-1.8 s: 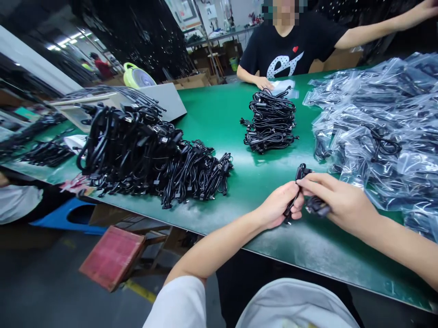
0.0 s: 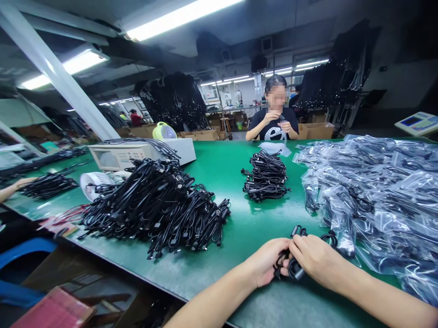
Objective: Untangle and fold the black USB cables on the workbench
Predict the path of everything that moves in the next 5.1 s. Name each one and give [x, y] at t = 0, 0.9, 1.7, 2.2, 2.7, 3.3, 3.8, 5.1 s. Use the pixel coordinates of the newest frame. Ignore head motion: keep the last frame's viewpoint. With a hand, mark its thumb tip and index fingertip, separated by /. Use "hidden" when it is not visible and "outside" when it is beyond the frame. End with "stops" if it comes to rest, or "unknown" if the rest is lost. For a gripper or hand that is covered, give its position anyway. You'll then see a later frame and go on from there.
folded black USB cable: [289, 252] [283, 239] [278, 230] [279, 229] [289, 233] [298, 246] [302, 259] [293, 248]
folded black USB cable: [299, 272] [292, 255] [291, 237] [301, 242] [309, 240] [335, 235] [316, 261] [314, 262]
left hand: [295, 250]/[295, 251] [290, 239]/[287, 243] [285, 227]/[285, 233] [282, 233]/[287, 232] [293, 236]/[299, 229] [290, 251]/[295, 251] [304, 261]/[299, 264] [297, 246]/[299, 231]

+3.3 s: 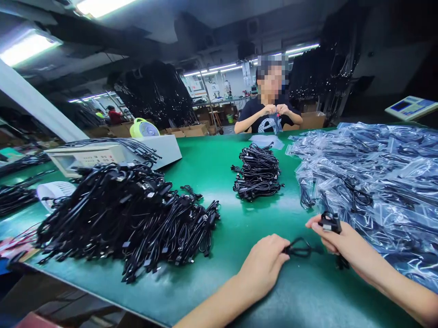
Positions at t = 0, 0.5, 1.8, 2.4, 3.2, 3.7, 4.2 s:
folded black USB cable: [294, 248] [300, 266] [290, 253] [288, 255] [285, 255] [290, 259] hidden
folded black USB cable: [335, 235] [315, 268] [313, 267] [310, 266] [308, 270] [302, 266] [286, 269]
left hand: [287, 255]/[291, 254] [302, 269]/[297, 271] [293, 252]/[295, 232] [298, 264]/[292, 253] [292, 253]/[294, 246] [298, 266]/[298, 238] [300, 275]/[303, 264]
right hand: [307, 226]/[305, 230] [296, 271]/[298, 284] [294, 275]/[294, 274] [296, 282]/[295, 280] [288, 276]/[291, 279] [280, 288]/[285, 281] unknown

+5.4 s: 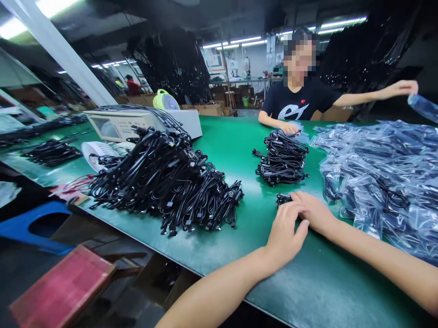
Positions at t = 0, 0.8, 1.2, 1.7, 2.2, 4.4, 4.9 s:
small stack of folded black cables: [282, 159] [282, 159] [282, 159] [282, 159] [281, 162] [247, 144] [246, 140]
left hand: [305, 222]/[309, 212] [304, 224]/[309, 215] [302, 220]/[301, 209] [296, 184]/[296, 190] [297, 186]/[293, 189] unknown
right hand: [296, 203]/[289, 200] [286, 190]/[280, 177] [285, 190]/[281, 176] [280, 122]/[282, 121] [281, 146]/[280, 138] [237, 168]/[229, 159] [228, 162]/[222, 155]

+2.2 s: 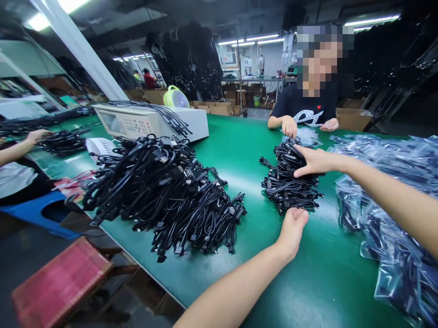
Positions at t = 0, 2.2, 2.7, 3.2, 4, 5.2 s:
folded black USB cable: hidden hidden hidden hidden [356, 305] [339, 281]
folded black USB cable: hidden hidden hidden hidden [372, 322] [352, 292]
small stack of folded black cables: [291, 178] [255, 153] [254, 148] [253, 148] [257, 153] [257, 153]
right hand: [293, 159]/[293, 149] [241, 178]/[234, 167] [233, 170]/[227, 162] [234, 168]/[232, 160] [359, 321]/outside [351, 297]/[343, 279]

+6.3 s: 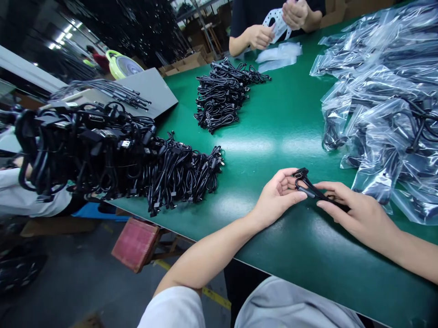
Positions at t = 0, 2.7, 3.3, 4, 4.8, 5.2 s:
folded black USB cable: [311, 190] hidden [315, 204] [314, 201] [306, 202] [331, 183]
folded black USB cable: [332, 201] hidden [352, 211] [351, 209] [333, 208] [356, 197]
left hand: [311, 197]/[301, 174] [320, 200]/[317, 184] [313, 193]/[314, 185] [308, 191]/[299, 172] [313, 207]/[313, 201] [314, 202]/[309, 195]

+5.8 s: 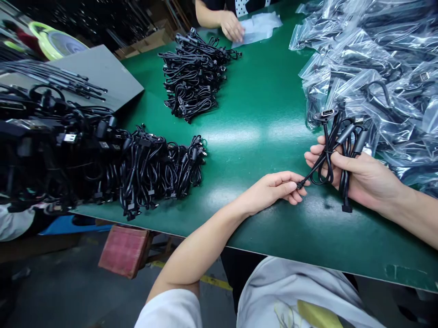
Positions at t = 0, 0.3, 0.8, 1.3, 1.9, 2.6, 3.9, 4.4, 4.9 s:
folded black USB cable: [326, 150] [314, 164] [275, 153] [279, 150] [273, 148] [307, 167] [264, 153] [291, 152] [310, 167]
folded black USB cable: [349, 161] [338, 173] [321, 146] [297, 98] [270, 43] stops
left hand: [306, 184]/[309, 186] [312, 188]/[315, 175] [294, 171]/[291, 161] [276, 158]/[295, 150] [277, 155]/[286, 150] [304, 176]/[313, 173] [260, 144]/[270, 153] [284, 161]/[291, 170] [298, 175]/[295, 189]
right hand: [327, 151]/[318, 140] [318, 163]/[305, 156] [292, 144]/[288, 145] unknown

